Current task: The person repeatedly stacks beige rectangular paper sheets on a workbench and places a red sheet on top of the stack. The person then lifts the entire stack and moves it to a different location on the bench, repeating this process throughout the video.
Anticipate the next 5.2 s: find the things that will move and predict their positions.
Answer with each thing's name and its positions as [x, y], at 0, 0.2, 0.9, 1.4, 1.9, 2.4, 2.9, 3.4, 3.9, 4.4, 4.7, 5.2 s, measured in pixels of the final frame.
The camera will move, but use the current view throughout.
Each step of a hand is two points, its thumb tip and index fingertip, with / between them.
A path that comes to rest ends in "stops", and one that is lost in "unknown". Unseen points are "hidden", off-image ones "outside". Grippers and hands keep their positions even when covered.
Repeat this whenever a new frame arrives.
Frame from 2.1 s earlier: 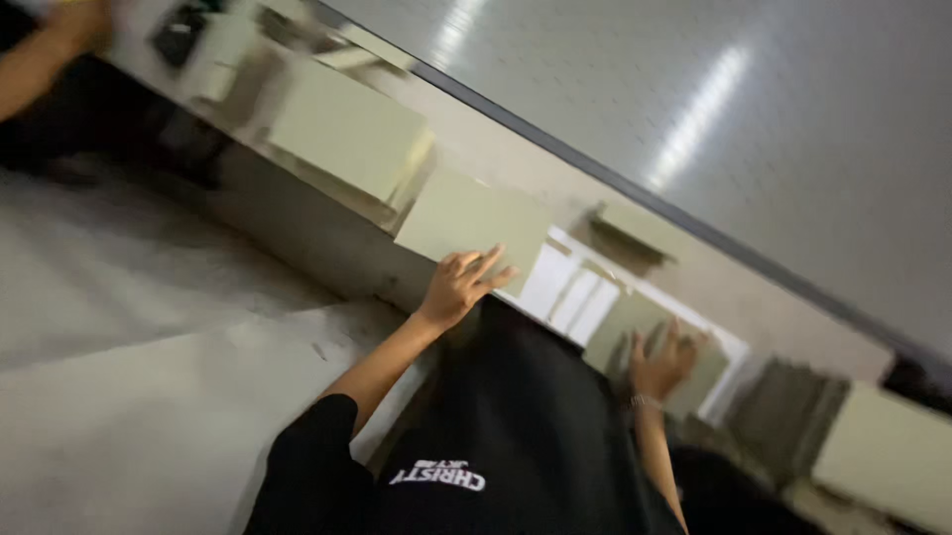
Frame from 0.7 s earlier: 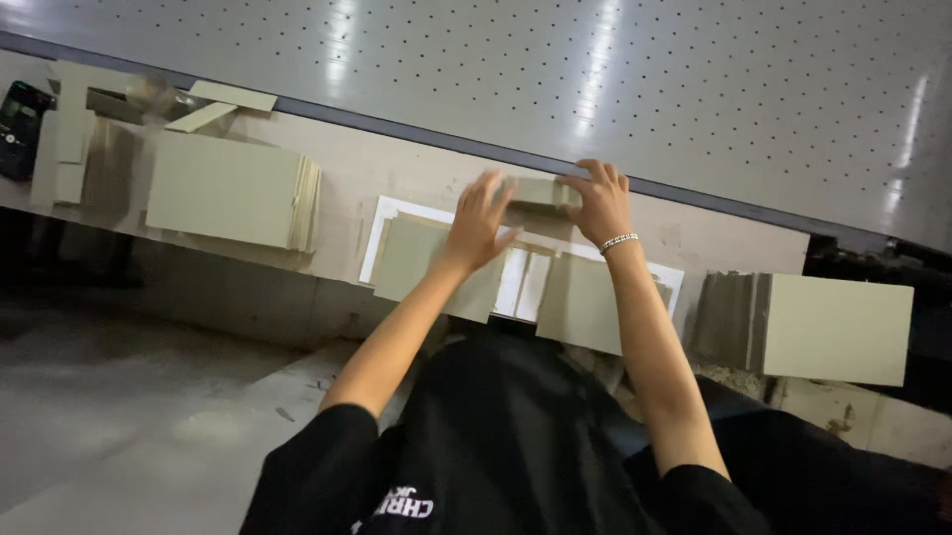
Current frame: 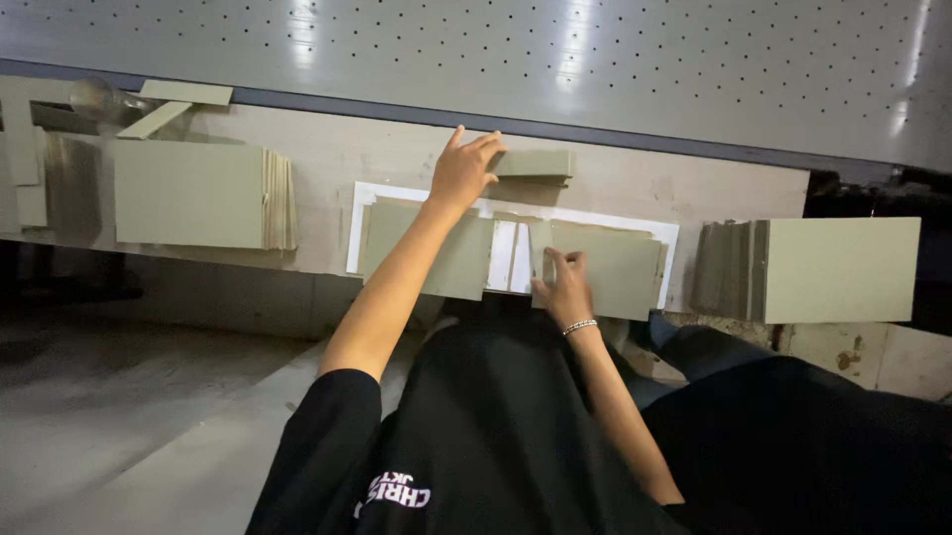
narrow beige strip: [531, 162] [531, 154] [485, 248] [504, 255] stops
left hand: [492, 178]/[501, 150] [493, 173]/[502, 143] [497, 297]/[498, 262] [509, 294]/[506, 257] [504, 280]/[506, 244] [495, 262]/[490, 224] [476, 253]/[469, 220] [453, 244]/[427, 209] [453, 246]/[427, 211] [454, 245]/[429, 211] [457, 232]/[444, 200] [446, 246]/[435, 220]
right hand: [536, 284]/[548, 250] [524, 291]/[540, 256] [516, 284]/[528, 255] [517, 283]/[529, 253] [522, 268]/[530, 229] [534, 266]/[553, 220] [542, 266]/[557, 229] [573, 252]/[605, 217] [578, 249]/[615, 216] [568, 256]/[605, 218] [751, 240]/[809, 240] [681, 112]/[725, 89]

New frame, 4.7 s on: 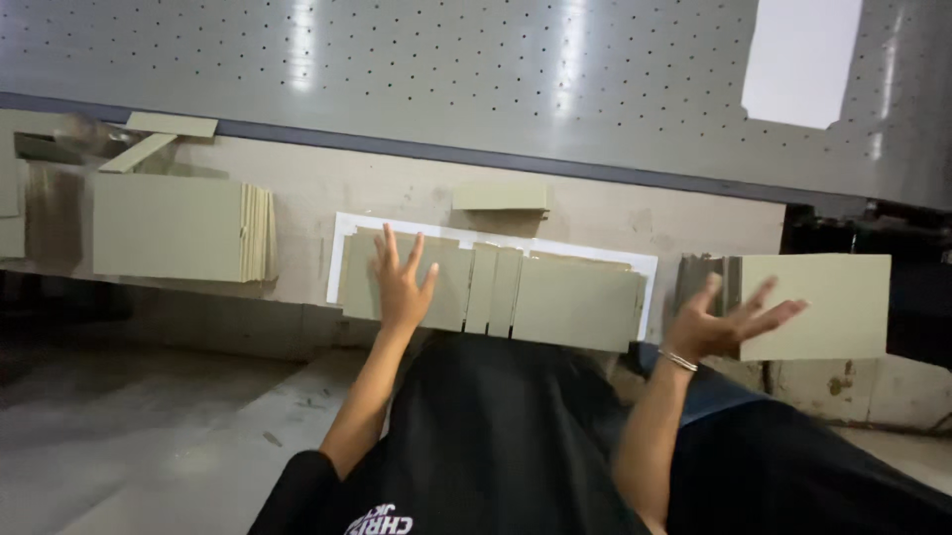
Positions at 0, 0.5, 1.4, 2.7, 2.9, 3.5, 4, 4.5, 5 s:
red sheet with white back: [800, 48] [800, 48] outside [499, 287] [483, 309] [484, 308] [489, 303] stops
left hand: [436, 264]/[422, 233] [425, 277]/[415, 251] [426, 283]/[410, 255] [292, 216]/[295, 218] [318, 256]/[327, 241] [330, 266]/[336, 245] [336, 262]/[342, 239] [339, 266]/[345, 242] [342, 266]/[348, 246]
right hand: [724, 276]/[778, 279] [656, 148]/[697, 127] [654, 102]/[663, 92] [701, 290]/[703, 270] [642, 297]/[647, 283] [626, 303]/[635, 285] [630, 297]/[637, 281] stops

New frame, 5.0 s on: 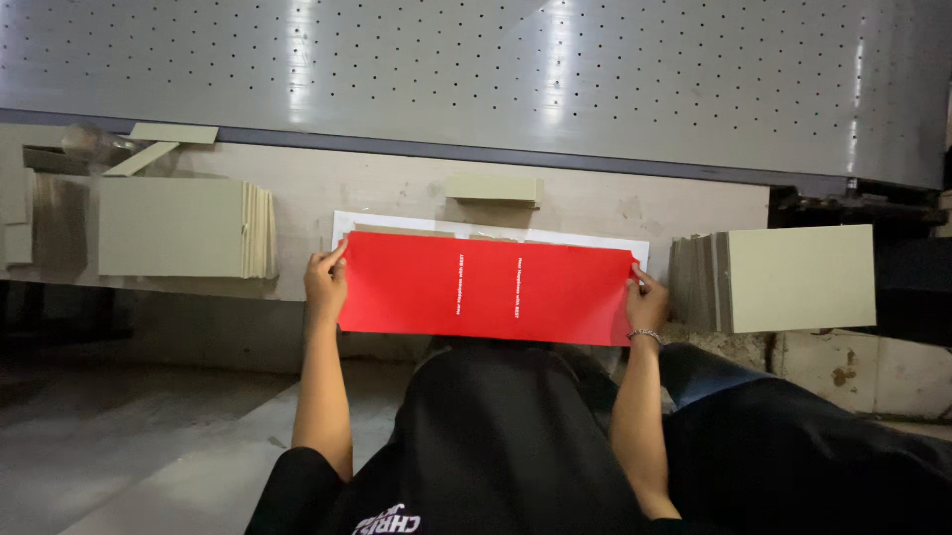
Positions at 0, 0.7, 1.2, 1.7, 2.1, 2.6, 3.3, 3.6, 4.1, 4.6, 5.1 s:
left hand: [340, 260]/[345, 239] [342, 258]/[352, 237] [343, 258]/[353, 233] [342, 259]/[353, 233] [348, 263]/[355, 236] [349, 260]/[354, 241] [384, 256]/[354, 229] [385, 253]/[361, 225] stops
right hand: [630, 281]/[634, 263] [625, 282]/[632, 264] [628, 281]/[634, 263] [622, 282]/[627, 265] [627, 279]/[631, 266] [620, 281]/[630, 273] [526, 268]/[547, 248] [472, 280]/[492, 254] [569, 270]/[604, 239] [572, 271]/[606, 242] [488, 279]/[515, 248]

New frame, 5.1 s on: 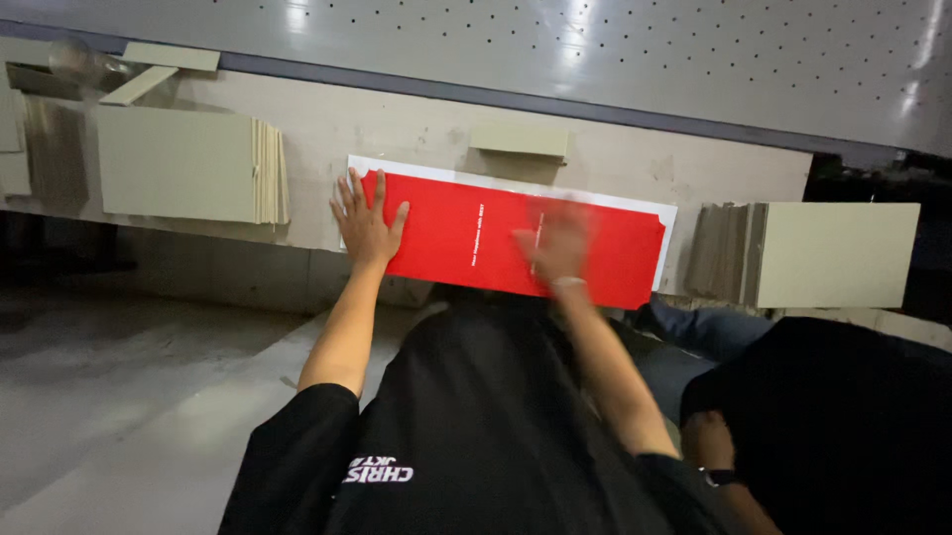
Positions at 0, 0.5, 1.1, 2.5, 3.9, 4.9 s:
beige rectangular board: hidden hidden hidden [446, 255] outside outside
beige rectangular board: hidden hidden hidden [588, 276] outside outside
narrow beige strip: hidden hidden hidden [521, 266] outside outside
narrow beige strip: hidden hidden hidden [497, 263] outside outside
red sheet with white back: [506, 241] [512, 241] [507, 241] [521, 224] outside outside
beige rectangular board: [836, 254] [836, 254] [836, 254] [836, 254] [836, 254] [632, 250]
left hand: [407, 203]/[381, 170] [498, 234]/[473, 214] [423, 200]/[397, 169] [433, 231]/[449, 202] [462, 237]/[446, 233] [452, 221]/[447, 223]
right hand: [512, 233]/[542, 203] [604, 234]/[646, 207] [500, 238]/[513, 203] [635, 260]/[625, 253] [765, 253]/[836, 240] [599, 284]/[582, 264]

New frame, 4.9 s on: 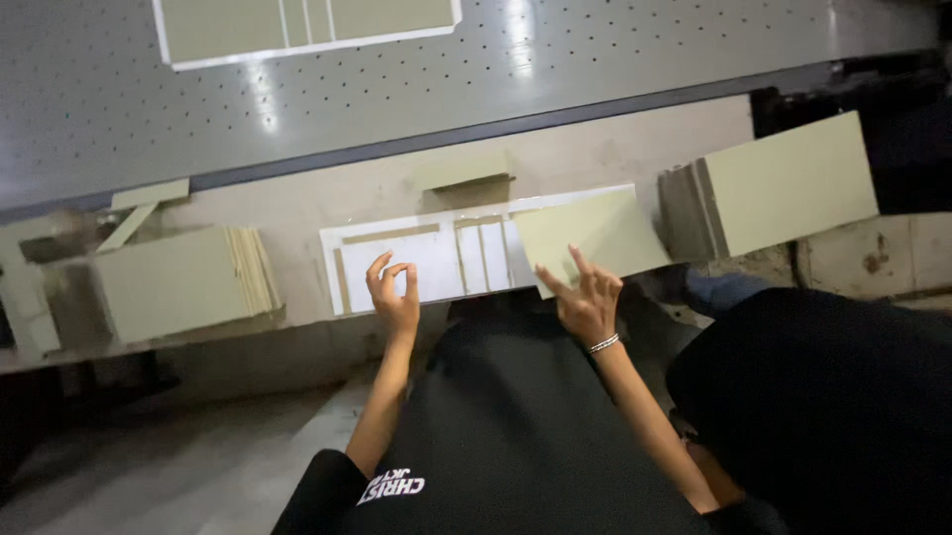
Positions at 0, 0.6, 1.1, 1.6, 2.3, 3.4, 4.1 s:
beige rectangular board: [591, 239] [565, 252] [566, 253] [563, 250] [569, 252] [560, 250] [558, 252]
beige rectangular board: [171, 284] [171, 284] [171, 284] [171, 284] [150, 301] [394, 275] [386, 278]
left hand: [413, 265]/[409, 268] [394, 286]/[391, 289] [398, 280]/[398, 284] [361, 282]/[360, 285] [173, 337]/[162, 313] [432, 311]/[435, 298] [450, 193]/[428, 136]
right hand: [563, 281]/[539, 268] [528, 289]/[512, 278] [532, 279]/[514, 269] [537, 288]/[510, 268] [559, 302]/[554, 243] [553, 303]/[550, 243] [470, 187]/[458, 140]

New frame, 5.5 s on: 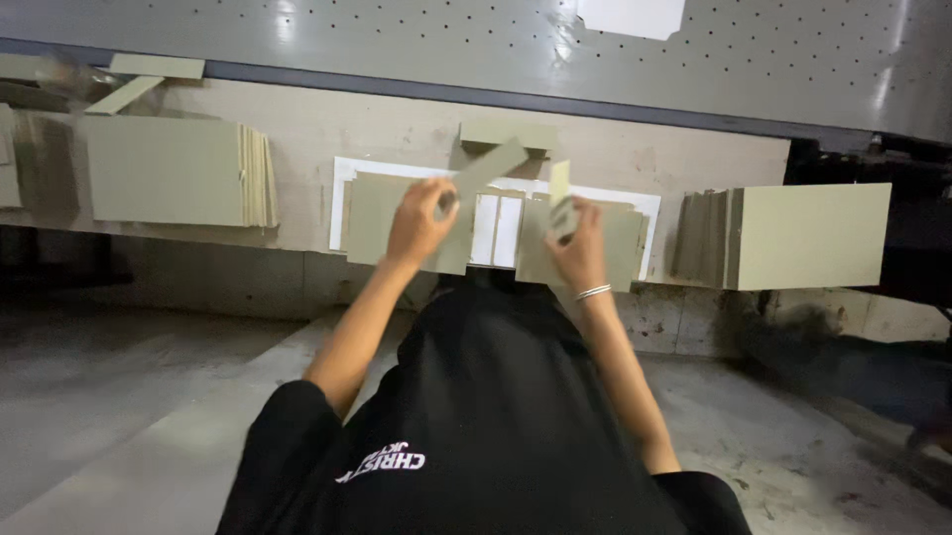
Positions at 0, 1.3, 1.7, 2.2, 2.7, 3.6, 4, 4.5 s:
narrow beige strip: [559, 196] [507, 227] [505, 234] stops
narrow beige strip: [485, 169] [481, 226] stops
left hand: [456, 204]/[453, 193] [482, 255]/[486, 231] [487, 258]/[490, 216] [483, 250]/[488, 213] [485, 242]/[486, 208] [475, 232]/[476, 208] [474, 233]/[475, 207] [472, 212]/[470, 200]
right hand: [545, 237]/[569, 204] [499, 248]/[507, 228] [498, 242]/[509, 201] [497, 251]/[508, 205] [494, 252]/[506, 205] [497, 231]/[506, 206] stops

